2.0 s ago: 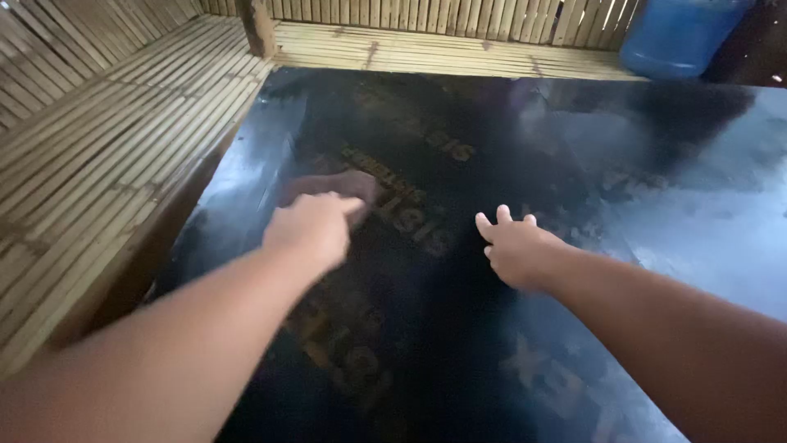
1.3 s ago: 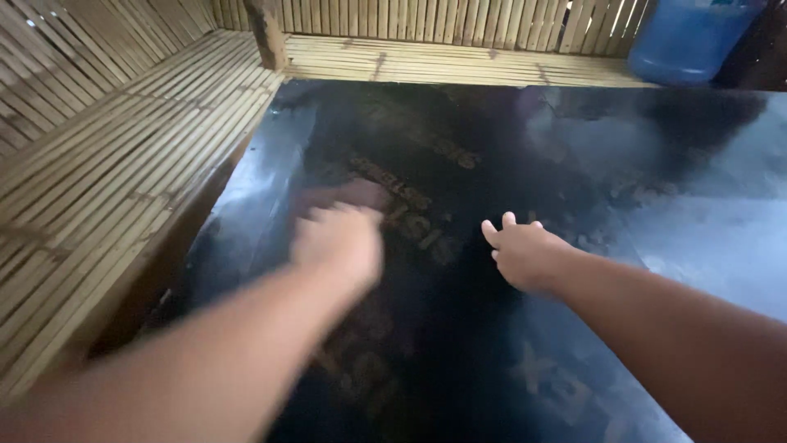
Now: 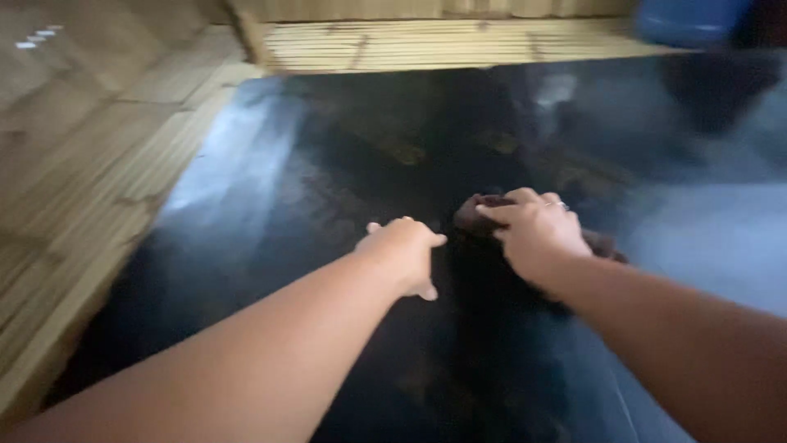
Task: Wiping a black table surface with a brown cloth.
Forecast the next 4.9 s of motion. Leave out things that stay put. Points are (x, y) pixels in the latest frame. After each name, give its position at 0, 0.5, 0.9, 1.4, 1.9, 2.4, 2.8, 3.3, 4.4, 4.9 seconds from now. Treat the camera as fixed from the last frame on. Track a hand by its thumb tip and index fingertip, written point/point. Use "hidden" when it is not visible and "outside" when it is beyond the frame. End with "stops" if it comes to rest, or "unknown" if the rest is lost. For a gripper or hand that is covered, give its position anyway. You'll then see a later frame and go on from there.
brown cloth: (531, 244) (468, 276) (467, 277) (470, 233) (500, 290) (484, 225) (483, 282) (452, 237) (404, 259) (377, 235)
left hand: (429, 302)/(448, 239) (359, 293)/(378, 242) (429, 283)/(435, 272) (441, 229)/(441, 218) (476, 311)/(468, 277) (460, 223)/(464, 201) (459, 290)/(457, 266) (433, 238)/(428, 217) (380, 269)/(378, 252) (355, 234)/(356, 221)
right hand: (497, 231)/(482, 211) (431, 288)/(408, 247) (476, 292)/(463, 262) (474, 240)/(466, 219) (516, 325)/(481, 275) (502, 241)/(468, 205) (510, 321)/(477, 289) (468, 249)/(431, 218) (424, 278)/(393, 248) (389, 255)/(366, 227)

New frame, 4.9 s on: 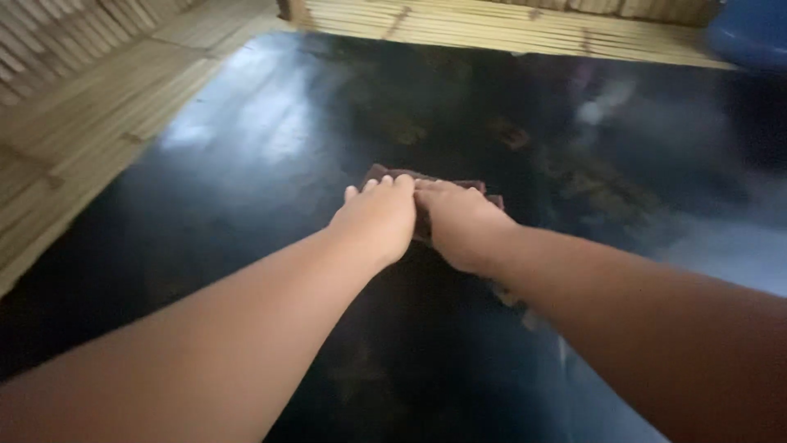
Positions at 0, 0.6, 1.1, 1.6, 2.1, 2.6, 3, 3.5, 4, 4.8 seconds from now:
brown cloth: (423, 207) (421, 226) (417, 256) (389, 227) (645, 333) (669, 309) (640, 326) (623, 279) (627, 307) (598, 253)
left hand: (401, 203)/(402, 191) (397, 227)/(399, 206) (386, 263)/(388, 245) (368, 230)/(369, 216) (618, 325)/(611, 295) (650, 297)/(649, 274) (610, 326)/(612, 298) (606, 264)/(613, 232) (601, 300)/(598, 273) (581, 239)/(590, 219)
right hand: (434, 228)/(412, 198) (438, 254)/(409, 209) (438, 287)/(404, 235) (399, 256)/(378, 214) (641, 375)/(617, 309) (667, 346)/(647, 295) (648, 378)/(637, 301) (616, 299)/(616, 241) (642, 341)/(621, 280) (609, 270)/(590, 234)

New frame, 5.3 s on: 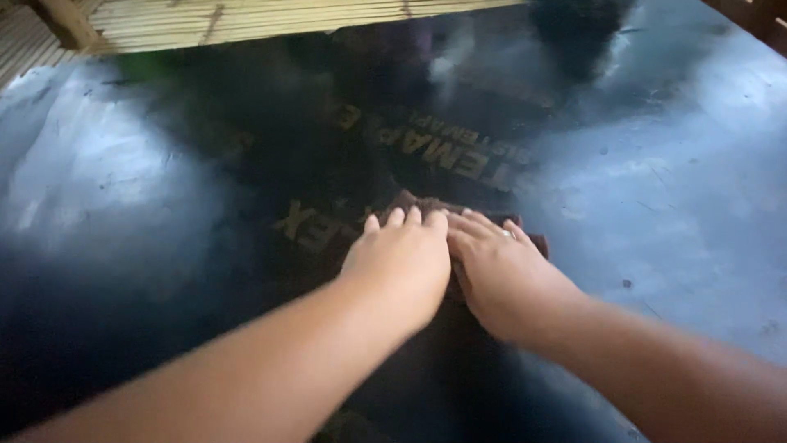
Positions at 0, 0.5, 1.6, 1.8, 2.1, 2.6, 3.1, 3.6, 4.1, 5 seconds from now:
brown cloth: (453, 244) (438, 194) (504, 262) (514, 254) (507, 217) (476, 240) (297, 258) (176, 262) (106, 184) (63, 343)
left hand: (430, 251)/(428, 220) (411, 207)/(421, 170) (481, 273)/(474, 240) (492, 261)/(487, 230) (479, 233)/(491, 194) (458, 250)/(458, 221) (275, 271)/(275, 244) (151, 274)/(154, 251) (81, 198)/(90, 179) (40, 376)/(31, 352)
right hand: (464, 274)/(429, 224) (443, 214)/(430, 181) (503, 296)/(480, 243) (526, 282)/(494, 225) (505, 237)/(491, 199) (481, 274)/(470, 220) (314, 289)/(290, 239) (191, 284)/(165, 244) (118, 199)/(106, 178) (63, 377)/(33, 349)

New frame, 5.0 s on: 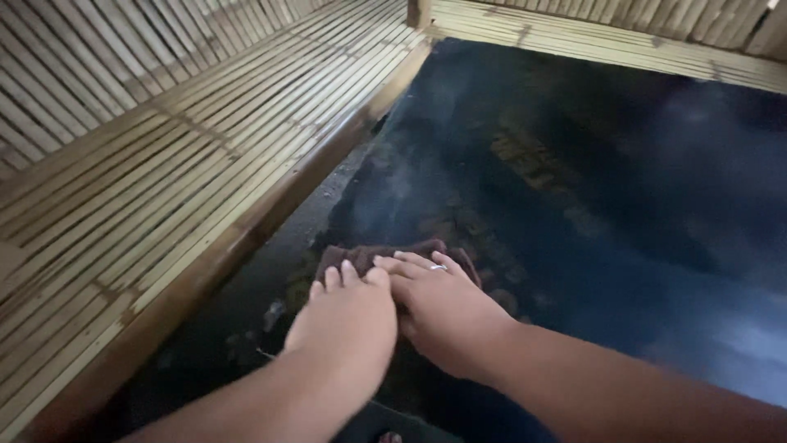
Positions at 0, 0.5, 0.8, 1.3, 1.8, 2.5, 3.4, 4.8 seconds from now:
brown cloth: (393, 285) (683, 344) (696, 371) (626, 300) (648, 264) (587, 303) (628, 305) (630, 302)
left hand: (372, 304)/(364, 277) (661, 353)/(647, 314) (674, 378)/(656, 347) (609, 306)/(607, 273) (629, 266)/(637, 237) (569, 312)/(561, 285) (603, 311)/(596, 275) (601, 304)/(593, 277)
right hand: (393, 318)/(373, 278) (681, 377)/(656, 326) (686, 414)/(667, 342) (641, 338)/(609, 271) (643, 284)/(632, 251) (605, 350)/(562, 282) (630, 339)/(614, 280) (634, 363)/(613, 275)

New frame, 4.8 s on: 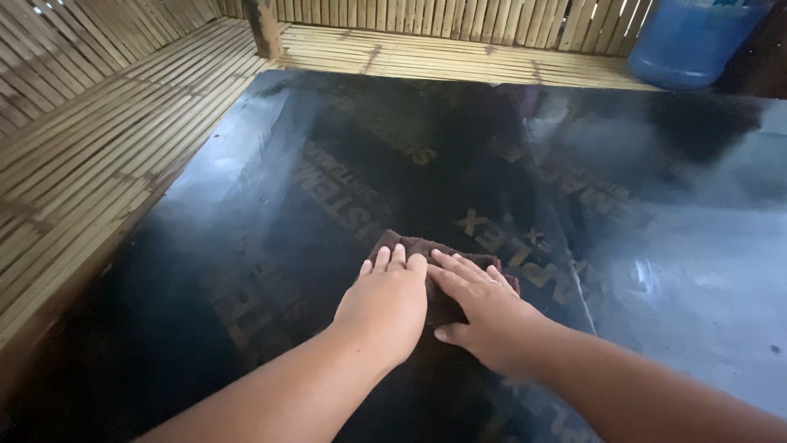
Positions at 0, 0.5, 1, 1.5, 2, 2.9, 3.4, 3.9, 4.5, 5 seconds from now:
brown cloth: (435, 281) (435, 281) (432, 280) (431, 280) (431, 282) (429, 280) (445, 287) (555, 338) (609, 346) (608, 335)
left hand: (412, 288)/(410, 266) (412, 290)/(410, 262) (411, 290)/(408, 262) (407, 290)/(407, 264) (410, 290)/(407, 265) (407, 288)/(406, 267) (423, 294)/(419, 268) (534, 352)/(524, 319) (585, 359)/(580, 320) (588, 346)/(587, 306)
right hand: (437, 335)/(420, 260) (437, 338)/(427, 265) (433, 335)/(416, 258) (432, 333)/(417, 260) (432, 336)/(418, 262) (433, 335)/(417, 262) (451, 338)/(430, 267) (570, 394)/(537, 316) (610, 393)/(590, 333) (597, 371)/(589, 311)

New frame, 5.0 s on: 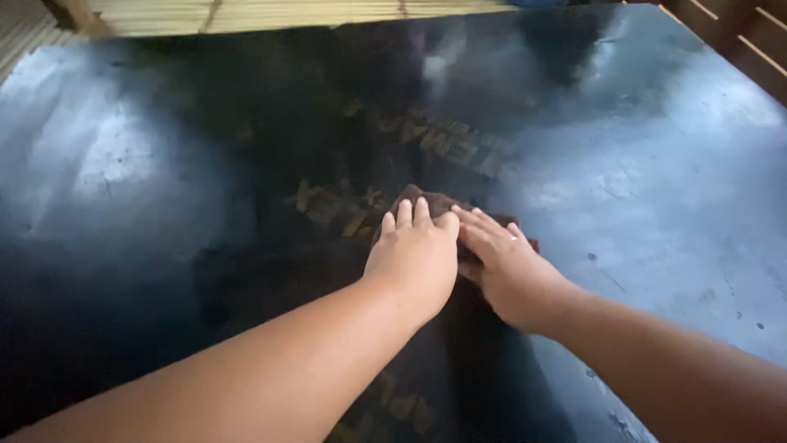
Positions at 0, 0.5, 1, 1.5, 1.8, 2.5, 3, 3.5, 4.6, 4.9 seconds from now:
brown cloth: (460, 236) (416, 226) (524, 252) (515, 216) (504, 186) (476, 244) (464, 208) (455, 202) stops
left hand: (444, 250)/(441, 216) (400, 235)/(393, 210) (507, 262)/(492, 236) (503, 225)/(492, 196) (481, 212)/(486, 164) (461, 262)/(448, 242) (445, 218)/(437, 187) (434, 210)/(427, 190) stops
right hand: (456, 268)/(445, 221) (412, 256)/(397, 205) (522, 283)/(501, 241) (514, 249)/(495, 199) (504, 211)/(487, 167) (487, 287)/(465, 241) (461, 233)/(435, 192) (464, 238)/(439, 182) stops

